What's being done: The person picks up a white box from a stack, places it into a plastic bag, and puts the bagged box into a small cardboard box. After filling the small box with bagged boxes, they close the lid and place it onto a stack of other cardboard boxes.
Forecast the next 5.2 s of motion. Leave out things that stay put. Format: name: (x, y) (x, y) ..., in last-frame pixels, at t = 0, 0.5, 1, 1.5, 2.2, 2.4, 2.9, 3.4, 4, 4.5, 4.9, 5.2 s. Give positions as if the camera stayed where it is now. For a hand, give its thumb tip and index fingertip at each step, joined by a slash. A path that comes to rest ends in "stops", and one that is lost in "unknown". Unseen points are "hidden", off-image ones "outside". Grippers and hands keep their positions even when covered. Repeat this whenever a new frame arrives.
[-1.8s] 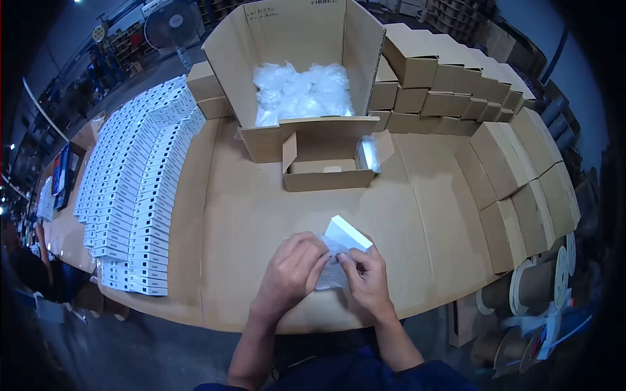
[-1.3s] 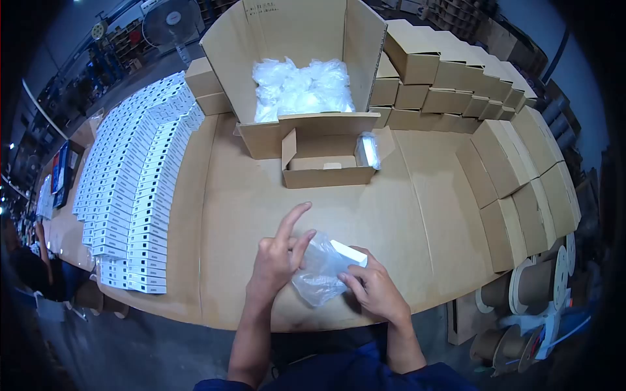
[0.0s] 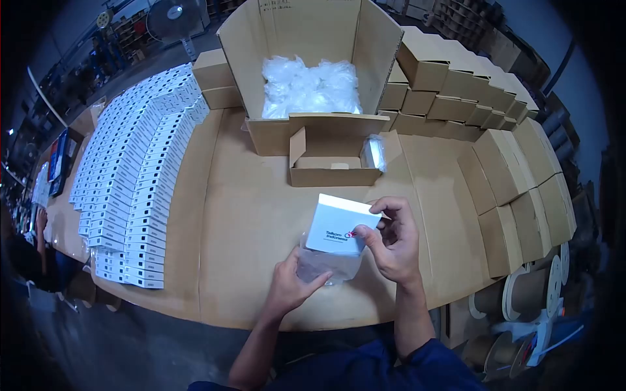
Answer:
small white box with logo: (341, 226) (331, 237) (321, 234) (317, 248) (328, 254) (331, 252) (321, 251) (322, 248) (340, 182) (365, 144) (366, 146) (365, 151)
clear plastic bag: (329, 263) (326, 266) (317, 259) (316, 262) (329, 253) (330, 251) (318, 247) (322, 248) (338, 182) (365, 144) stops
left hand: (329, 273)/(315, 248) (312, 261)/(312, 241) (292, 245)/(304, 232) (285, 245)/(302, 237) (322, 257)/(315, 235) (308, 247)/(318, 242) (295, 235)/(304, 230) (313, 259)/(315, 239) (300, 222)/(286, 184) (295, 202)/(298, 165) stops
right hand: (357, 227)/(371, 211) (345, 224)/(351, 216) (341, 244)/(342, 229) (344, 244)/(340, 242) (364, 235)/(361, 234) (357, 235)/(357, 234) (333, 259)/(331, 240) (333, 257)/(332, 238) (364, 200)/(368, 193) (372, 158)/(377, 152) (369, 158)/(374, 155) (369, 163)/(372, 158)

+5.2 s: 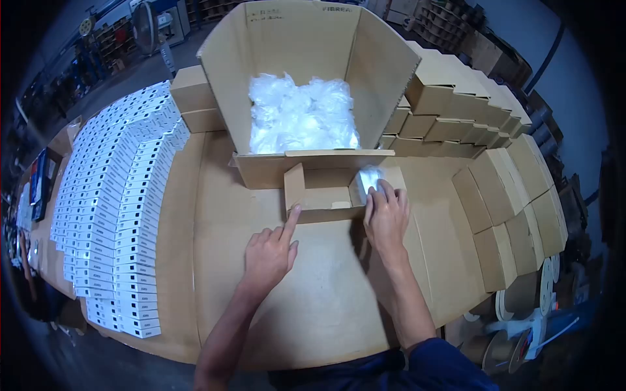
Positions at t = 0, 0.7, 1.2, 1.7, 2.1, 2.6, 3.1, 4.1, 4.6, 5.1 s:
small white box with logo: hidden hidden (142, 127) (131, 132) (232, 128) (339, 94) (330, 86) (377, 284) stops
clear plastic bag: hidden hidden hidden hidden hidden (290, 135) (304, 91) (358, 288) (343, 310) (349, 301)
left hand: (295, 248)/(296, 209) (146, 160)/(134, 135) (136, 132)/(137, 111) (126, 147)/(119, 135) (223, 172)/(222, 149) (285, 143)/(289, 132) (306, 67)/(293, 76) (339, 306)/(331, 283) (330, 320)/(304, 300) (340, 302)/(341, 300)
right hand: (370, 199)/(374, 193) (184, 166)/(175, 135) (166, 131)/(158, 100) (163, 147)/(160, 107) (271, 123)/(261, 97) (337, 100)/(328, 99) (324, 102)/(326, 105) (365, 308)/(360, 295) (373, 301)/(372, 296) (365, 299)/(366, 295)

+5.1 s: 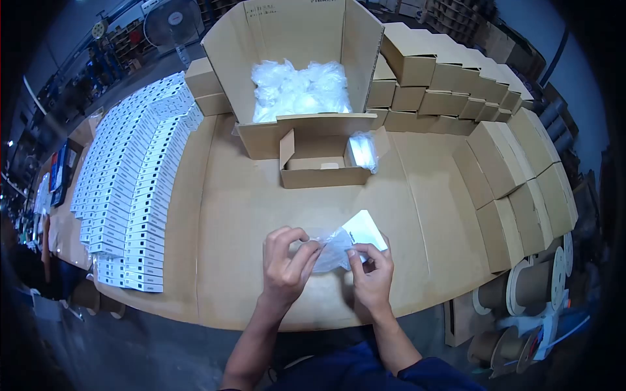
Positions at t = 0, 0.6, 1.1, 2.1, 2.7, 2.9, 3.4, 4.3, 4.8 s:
small white box with logo: (361, 236) (356, 243) (355, 244) (316, 238) (311, 239) (315, 244) (311, 252) (315, 252) (320, 256)
clear plastic bag: (330, 250) (320, 262) (310, 252) (322, 270) (314, 263) (316, 261) (311, 248) (313, 249) (318, 255)
left hand: (318, 248)/(316, 242) (317, 238)/(307, 228) (329, 271)/(312, 244) (327, 278)/(310, 248) (283, 247)/(299, 237) (284, 247)/(301, 237) (275, 244)/(295, 230) (291, 241)/(305, 242) (290, 245)/(290, 230)
right hand: (349, 253)/(351, 250) (345, 265)/(345, 260) (344, 264)/(344, 257) (338, 233)/(322, 230) (338, 245)/(337, 234) (341, 242)/(340, 240) (327, 257)/(330, 234) (332, 263)/(327, 253) (333, 260)/(328, 247)

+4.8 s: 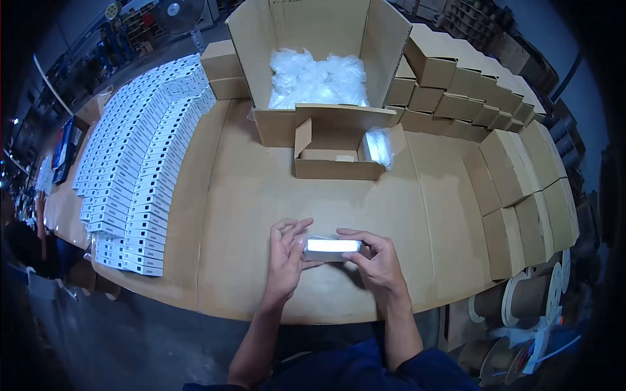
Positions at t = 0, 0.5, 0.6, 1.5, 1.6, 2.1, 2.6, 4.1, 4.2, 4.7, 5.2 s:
small white box with logo: (332, 248) (327, 242) (325, 239) (364, 136) (365, 136) (361, 143) stops
clear plastic bag: (330, 247) (326, 242) (324, 239) (365, 133) (366, 133) (361, 141) stops
small white box with logo: hidden hidden hidden hidden hidden hidden hidden (174, 93) (185, 94) (341, 42) (350, 49)
left hand: (301, 236)/(301, 220) (310, 250)/(317, 237) (311, 247)/(317, 234) (293, 195)/(297, 157) (293, 196)/(296, 158) (293, 199)/(295, 159) (232, 179)/(228, 173) (169, 117)/(163, 105) (181, 121)/(174, 109) (298, 82)/(296, 80) (302, 68)/(299, 60)
right hand: (343, 254)/(339, 240) (343, 247)/(344, 225) (344, 251)/(337, 232) (370, 154)/(373, 146) (370, 153)/(374, 145) (364, 155)/(366, 154) (319, 176)/(337, 139) (198, 100)/(211, 76) (202, 97)/(215, 75) (345, 48)/(334, 47) (340, 60)/(340, 53)

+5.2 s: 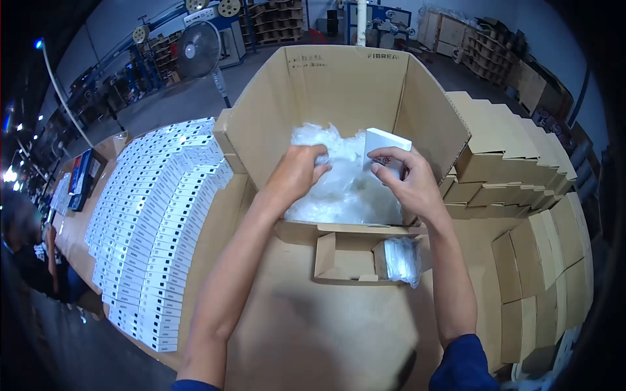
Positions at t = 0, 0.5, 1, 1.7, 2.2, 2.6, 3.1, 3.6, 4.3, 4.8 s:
small white box with logo: (387, 152) (375, 220) (369, 345) (364, 355) (363, 354) (360, 357) (371, 353) (384, 354) (377, 353) (388, 366)
clear plastic bag: (333, 172) (330, 253) (336, 371) (339, 372) (336, 368) (335, 371) (344, 370) (349, 362) (339, 356) (345, 374)
left hand: (327, 168)/(323, 155) (304, 223)/(315, 225) (333, 356)/(328, 342) (333, 362)/(324, 358) (328, 364)/(322, 354) (332, 367)/(337, 356) (336, 362)/(333, 355) (340, 370)/(330, 345) (347, 382)/(334, 343) (347, 387)/(340, 363)
right hand: (374, 171)/(374, 156) (374, 237)/(366, 247) (358, 368)/(360, 354) (362, 367)/(350, 366) (357, 368)/(346, 365) (345, 372)/(344, 366) (355, 368)/(356, 364) (366, 367)/(367, 364) (360, 368)/(363, 363) (397, 379)/(433, 362)

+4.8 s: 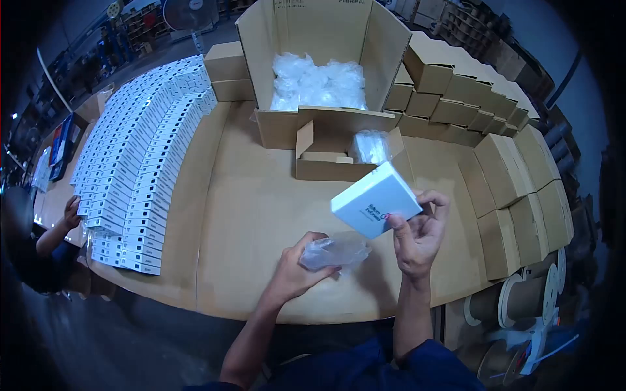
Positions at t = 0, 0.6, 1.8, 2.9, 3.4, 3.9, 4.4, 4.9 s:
small white box with logo: (377, 201) (356, 229) (305, 219) (320, 240) (324, 240) (320, 244) (323, 235) (352, 143)
clear plastic bag: (335, 252) (327, 259) (305, 247) (320, 239) (325, 238) (317, 241) (322, 235) (351, 142)
left hand: (339, 269)/(328, 240) (333, 268)/(323, 245) (285, 234)/(296, 223) (291, 228)/(308, 219) (299, 233)/(308, 231) (290, 227)/(294, 233) (316, 245)/(316, 228) (309, 199)/(311, 176)
right hand: (390, 218)/(420, 194) (368, 231)/(382, 211) (328, 242)/(332, 232) (347, 222)/(348, 220) (361, 223)/(371, 209) (331, 252)/(329, 237) (343, 245)/(342, 231) (367, 167)/(374, 162)

